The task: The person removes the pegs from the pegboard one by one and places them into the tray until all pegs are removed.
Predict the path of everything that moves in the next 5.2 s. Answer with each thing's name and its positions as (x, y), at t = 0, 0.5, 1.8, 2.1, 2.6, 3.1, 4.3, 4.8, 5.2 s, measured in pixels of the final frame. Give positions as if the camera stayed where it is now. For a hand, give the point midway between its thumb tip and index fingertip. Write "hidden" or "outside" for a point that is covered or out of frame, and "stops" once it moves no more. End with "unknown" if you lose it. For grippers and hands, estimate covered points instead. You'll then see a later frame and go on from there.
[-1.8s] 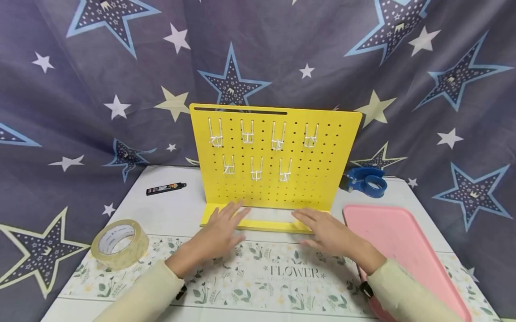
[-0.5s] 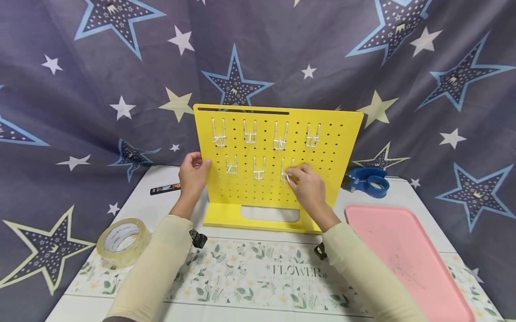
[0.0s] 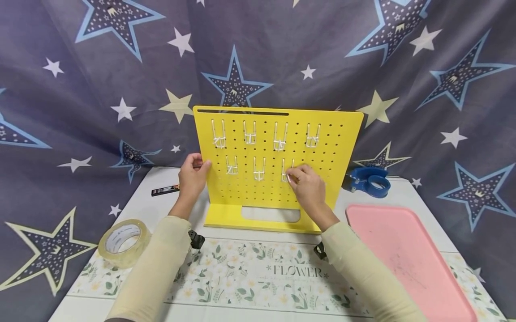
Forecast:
white wire peg hook: (287, 172) (288, 172) (347, 192) (363, 206) (362, 219) stops
right hand: (281, 174) (282, 173) (342, 195) (357, 206) (355, 218) (353, 219) (352, 191) (317, 185) (295, 179)

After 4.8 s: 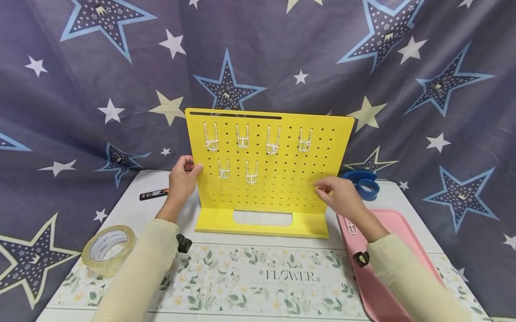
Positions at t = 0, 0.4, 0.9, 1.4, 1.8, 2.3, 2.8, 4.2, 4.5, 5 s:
white wire peg hook: (252, 174) (252, 174) (252, 174) (252, 174) (251, 175) (252, 174) (251, 175) (289, 188) (307, 194) (348, 194)
right hand: (309, 189) (288, 182) (264, 178) (249, 177) (247, 177) (246, 177) (245, 177) (283, 192) (302, 197) (342, 196)

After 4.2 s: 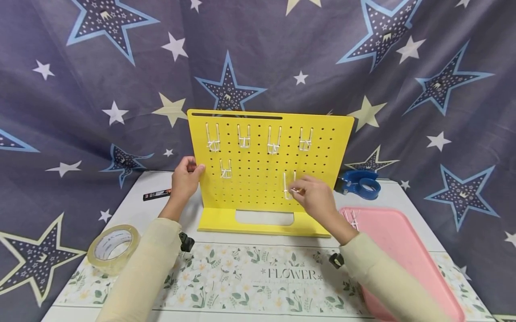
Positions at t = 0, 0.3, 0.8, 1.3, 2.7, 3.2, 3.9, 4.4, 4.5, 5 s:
white wire peg hook: (289, 187) (308, 193) (348, 193) (371, 208) (366, 222) stops
right hand: (284, 191) (302, 196) (342, 195) (364, 209) (362, 223) (372, 214) (354, 197) (319, 192) (311, 191) (267, 181)

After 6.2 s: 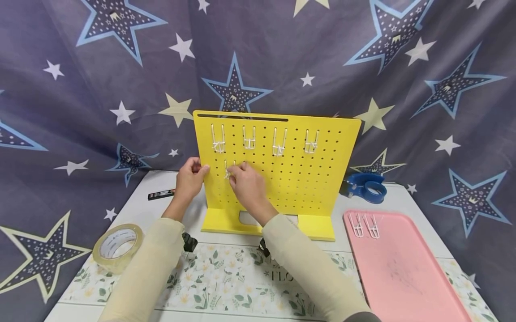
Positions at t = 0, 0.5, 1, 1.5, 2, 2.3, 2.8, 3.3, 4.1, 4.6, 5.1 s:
white wire peg hook: (230, 172) (230, 171) (230, 171) (238, 171) (262, 182) (280, 186) (315, 197) (349, 203) (394, 211) (388, 225) (389, 227)
right hand: (224, 173) (224, 171) (224, 171) (232, 172) (257, 183) (274, 188) (308, 198) (344, 203) (387, 211) (382, 224) (382, 227)

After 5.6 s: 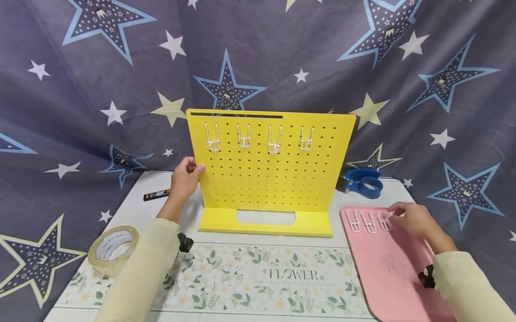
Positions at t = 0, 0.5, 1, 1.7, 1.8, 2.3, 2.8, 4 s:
white wire peg hook: (306, 140) (306, 140) (306, 140) (306, 140) (306, 140) (306, 140) (306, 139) (364, 163)
right hand: (382, 214) (380, 187) (349, 177) (313, 147) (309, 143) (300, 141) (300, 141) (358, 166)

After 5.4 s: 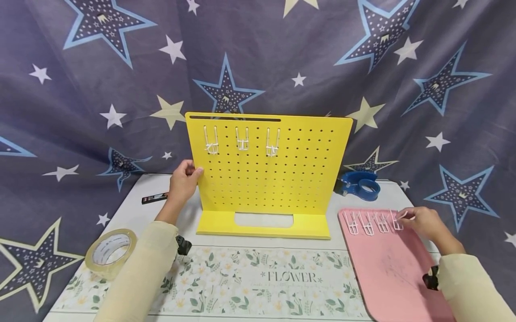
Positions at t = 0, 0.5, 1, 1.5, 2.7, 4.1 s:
right hand: (390, 221) (389, 225) (392, 224) (399, 207) (317, 165) (266, 148)

